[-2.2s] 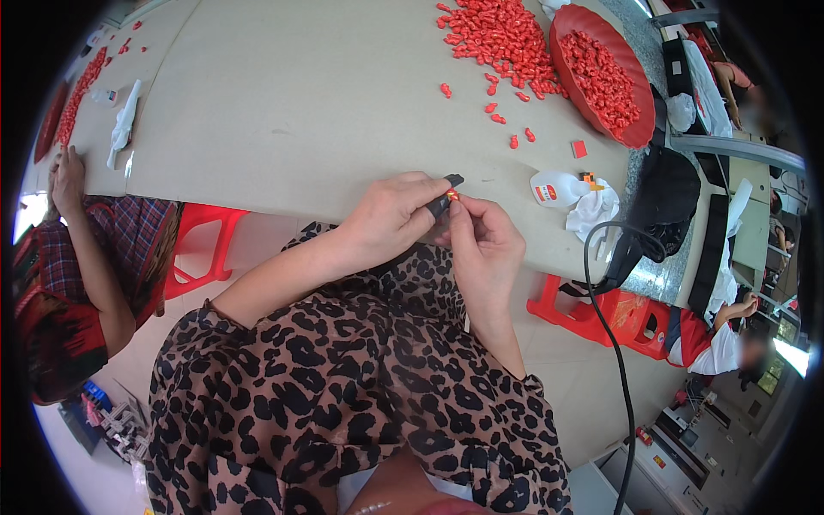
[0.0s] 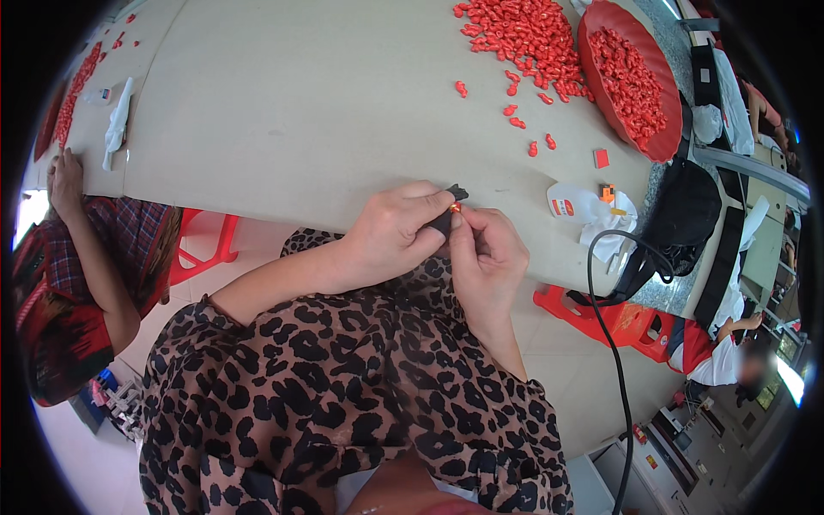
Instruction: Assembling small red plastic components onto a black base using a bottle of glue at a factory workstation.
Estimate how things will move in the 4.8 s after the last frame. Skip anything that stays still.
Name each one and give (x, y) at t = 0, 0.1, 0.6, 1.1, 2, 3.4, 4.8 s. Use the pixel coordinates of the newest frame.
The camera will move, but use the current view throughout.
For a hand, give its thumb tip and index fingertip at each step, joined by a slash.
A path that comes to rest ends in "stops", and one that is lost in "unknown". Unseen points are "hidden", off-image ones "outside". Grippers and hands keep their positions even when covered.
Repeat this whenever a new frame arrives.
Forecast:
left hand: (439, 225)/(459, 202) (441, 227)/(457, 204) (449, 197)/(468, 202) (456, 195)/(467, 202) (446, 202)/(472, 189) (603, 63)/(613, 54) outside
right hand: (459, 223)/(461, 216) (459, 222)/(460, 217) (482, 205)/(470, 200) (486, 201)/(471, 200) (474, 218)/(480, 207) (543, 238)/(543, 242) (559, 242)/(552, 251)

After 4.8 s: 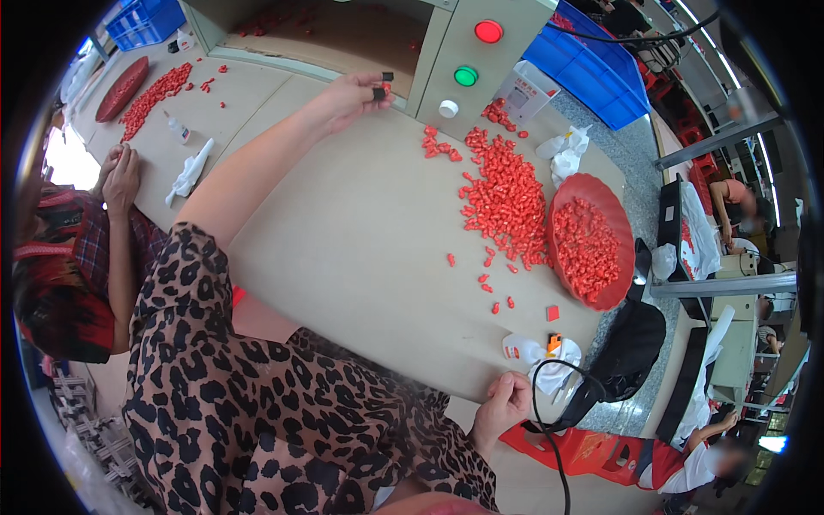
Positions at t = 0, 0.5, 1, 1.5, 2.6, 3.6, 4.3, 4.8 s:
white glue bottle with yellow nozzle: (524, 349) (524, 349) (524, 349) (524, 349) (507, 351) (489, 359) stops
red plastic figure body: (386, 90) (433, 307) (447, 354) (446, 352) (431, 320) stops
left hand: (380, 94)/(387, 81) (424, 318)/(445, 297) (431, 363)/(453, 349) (434, 353)/(453, 344) (424, 325)/(438, 309) stops
right hand: (511, 377)/(505, 384) (464, 363)/(467, 355) (457, 358)/(459, 344) (463, 350)/(464, 341) (511, 358)/(522, 336) (498, 364)/(506, 349) (483, 365)/(502, 350) (482, 364)/(501, 349)

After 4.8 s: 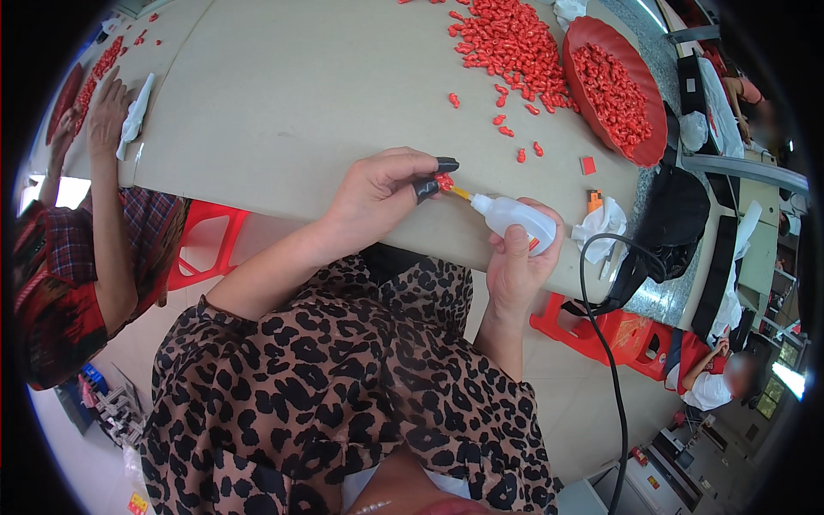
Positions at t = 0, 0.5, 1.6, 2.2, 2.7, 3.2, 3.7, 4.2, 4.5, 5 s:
white glue bottle with yellow nozzle: (516, 221) (516, 223) (518, 222) (517, 221) (515, 221) (518, 222) (521, 221) (522, 220) (521, 218) (532, 214)
right hand: (516, 227)/(536, 208) (516, 227)/(535, 208) (517, 226)/(538, 208) (520, 224)/(535, 207) (516, 224)/(532, 206) (518, 225)/(534, 206) (521, 222)/(538, 208) (524, 221)/(536, 206) (522, 220)/(536, 206) (537, 222)/(544, 203)

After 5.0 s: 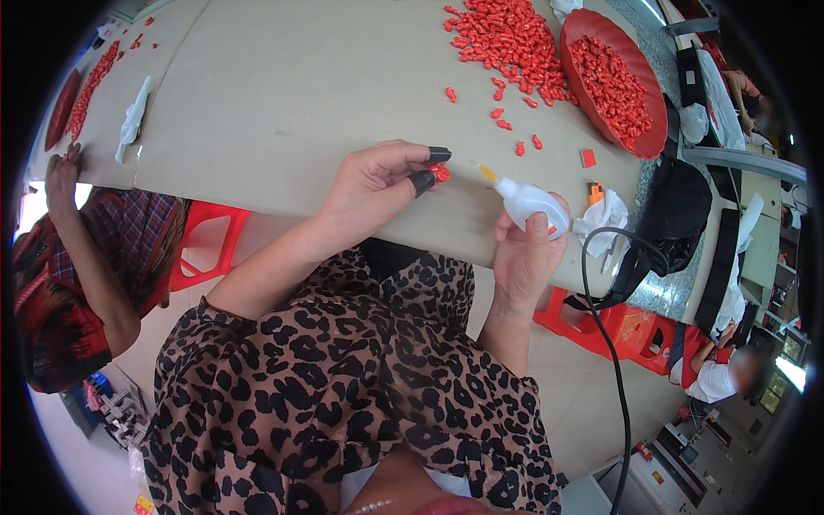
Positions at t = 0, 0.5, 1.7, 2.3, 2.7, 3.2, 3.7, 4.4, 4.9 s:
white glue bottle with yellow nozzle: (532, 207) (564, 202) stops
red plastic figure body: (439, 173) (432, 166) (458, 195) (449, 205) (440, 193) (439, 192) (439, 186) (441, 187) (444, 199)
small red plastic component: (520, 149) (520, 149) (520, 149) (520, 149) (520, 149) (503, 166) (484, 185) (468, 190) (459, 200)
left hand: (429, 181)/(444, 159) (423, 178)/(432, 157) (437, 201)/(451, 190) (437, 202)/(449, 192) (430, 195)/(440, 178) (427, 189)/(439, 171) (427, 185)/(440, 168) (426, 188)/(438, 168) (431, 202)/(446, 180)
right hand: (537, 215)/(544, 196) (549, 199)/(580, 193) (466, 205)/(466, 194) (462, 211)/(465, 193) (457, 204)/(464, 182) (516, 154)/(527, 151) (498, 187)/(489, 180) (482, 195)/(478, 186) (474, 209)/(469, 202)

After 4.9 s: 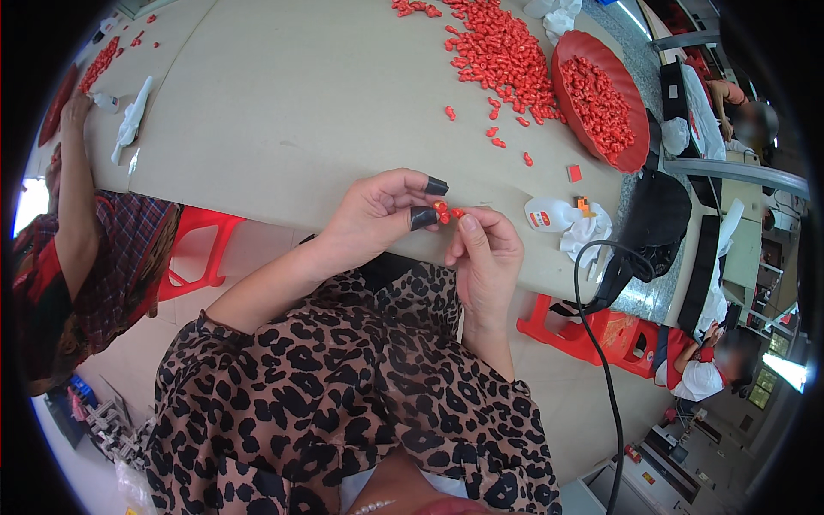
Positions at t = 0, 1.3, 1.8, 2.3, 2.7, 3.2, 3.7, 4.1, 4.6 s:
left hand: (429, 214)/(443, 193) (417, 227)/(441, 212) (422, 217)/(445, 203) (415, 215)/(443, 197) (416, 224)/(449, 207) (427, 233)/(444, 209) (428, 233)/(442, 206) (433, 222)/(446, 202) (426, 226)/(444, 211)
right hand: (470, 221)/(465, 214) (455, 233)/(459, 230) (463, 227)/(462, 220) (455, 222)/(453, 212) (455, 225)/(451, 218) (446, 231)/(449, 222) (448, 231)/(450, 222) (453, 221)/(451, 213) (450, 228)/(453, 219)

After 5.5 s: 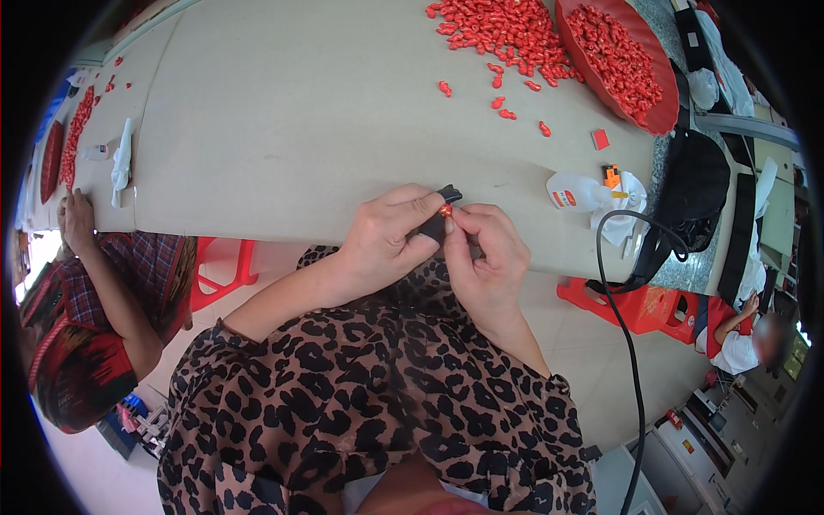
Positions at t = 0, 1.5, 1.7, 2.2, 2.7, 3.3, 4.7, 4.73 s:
left hand: (436, 231)/(449, 203) (440, 231)/(453, 204) (432, 223)/(453, 200) (431, 217)/(460, 198) (428, 224)/(453, 201) (427, 209)/(454, 195) (436, 212)/(452, 194) (436, 213)/(452, 194)
right hand: (455, 227)/(458, 218) (459, 223)/(462, 215) (467, 222)/(468, 209) (467, 222)/(470, 209) (463, 223)/(465, 210) (466, 212)/(463, 201) stops

